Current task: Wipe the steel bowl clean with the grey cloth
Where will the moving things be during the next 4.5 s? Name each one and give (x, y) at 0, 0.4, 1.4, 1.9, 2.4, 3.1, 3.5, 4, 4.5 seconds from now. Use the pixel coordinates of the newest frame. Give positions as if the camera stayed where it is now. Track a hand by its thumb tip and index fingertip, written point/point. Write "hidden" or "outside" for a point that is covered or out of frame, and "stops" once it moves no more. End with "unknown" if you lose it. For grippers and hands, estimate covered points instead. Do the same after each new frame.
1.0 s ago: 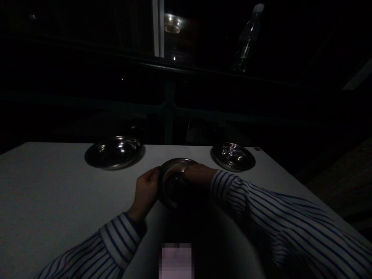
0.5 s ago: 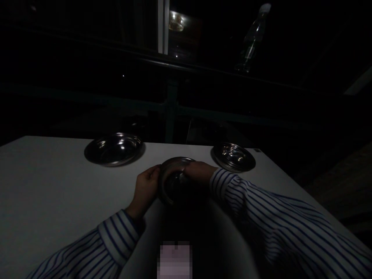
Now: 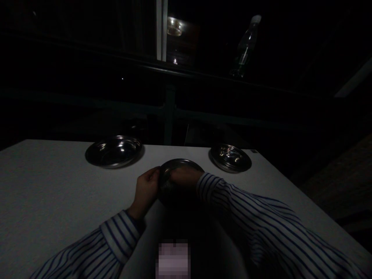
grey cloth: (169, 181) (167, 179) hidden hidden (180, 180) (171, 180) (170, 177) (169, 174) hidden

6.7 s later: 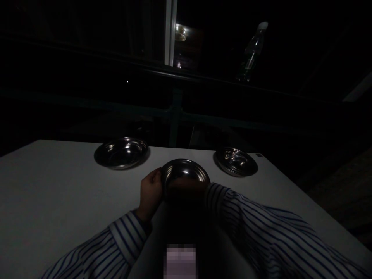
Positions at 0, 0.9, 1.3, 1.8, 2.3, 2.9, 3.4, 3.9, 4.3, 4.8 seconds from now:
steel bowl: (185, 182) (182, 178) (182, 177) (179, 178) (181, 180) stops
grey cloth: hidden (165, 185) (169, 171) (164, 190) (172, 193) (191, 184) (183, 187) (175, 190) (171, 173) (163, 174)
right hand: (172, 195)/(168, 197) (163, 177)/(160, 176) (171, 164)/(169, 161) (159, 185)/(156, 183) (172, 193)/(172, 195) (198, 196)/(195, 195) (166, 189)/(162, 187) (178, 196)/(174, 196) (176, 173)/(172, 169) (163, 179)/(160, 176)

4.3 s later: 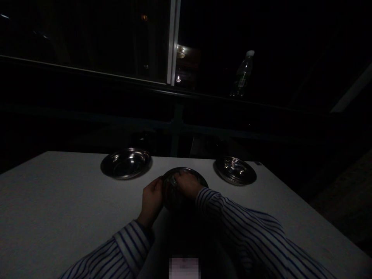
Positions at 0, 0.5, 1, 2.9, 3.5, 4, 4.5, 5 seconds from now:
grey cloth: (173, 182) (166, 184) (171, 172) hidden hidden (177, 183) (181, 181) (169, 182)
right hand: (178, 183)/(174, 179) (165, 189)/(163, 186) (173, 180)/(170, 179) (195, 210)/(194, 206) (171, 197)/(167, 196) (183, 186)/(179, 181) (184, 183)/(179, 181) (171, 175)/(167, 173)

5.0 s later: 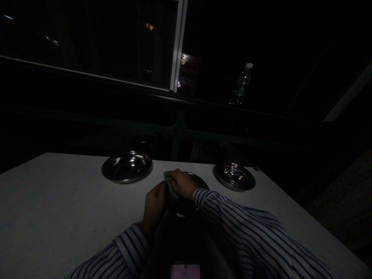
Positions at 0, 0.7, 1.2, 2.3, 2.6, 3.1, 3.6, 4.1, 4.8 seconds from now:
grey cloth: (170, 186) (168, 202) (172, 205) (191, 203) (186, 206) (176, 211) (174, 215) (173, 212) hidden
left hand: (167, 184)/(171, 184) (162, 181)/(167, 190) (160, 182)/(164, 182) (162, 193)/(165, 188) (162, 193)/(164, 187) (158, 192)/(162, 186) (159, 193)/(162, 187) (160, 191)/(161, 185) (161, 192)/(164, 186)
right hand: (173, 180)/(168, 177) (166, 199)/(164, 196) (180, 213)/(175, 212) (196, 220)/(189, 209) unknown

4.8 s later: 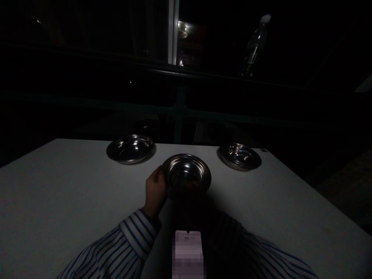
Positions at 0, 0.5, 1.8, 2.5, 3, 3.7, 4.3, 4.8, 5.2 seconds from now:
grey cloth: hidden hidden hidden (175, 199) (179, 200) (206, 188) (203, 192) (210, 183) (209, 181)

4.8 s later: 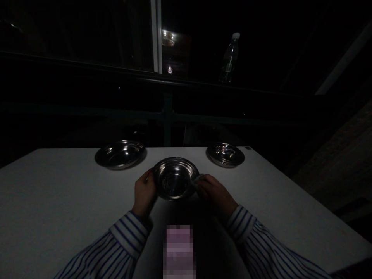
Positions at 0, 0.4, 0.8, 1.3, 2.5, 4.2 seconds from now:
grey cloth: (198, 181) (197, 179) (198, 176) (199, 172) (159, 164) (153, 187)
left hand: (152, 173)/(154, 169) (154, 172)/(157, 168) (154, 172)/(157, 168) (155, 172)/(161, 170) (154, 173)/(163, 172) unknown
right hand: (198, 191)/(192, 187) (200, 183)/(194, 183) (200, 178)/(194, 178) (199, 172)/(194, 172) (162, 164)/(159, 167) (157, 187)/(151, 190)

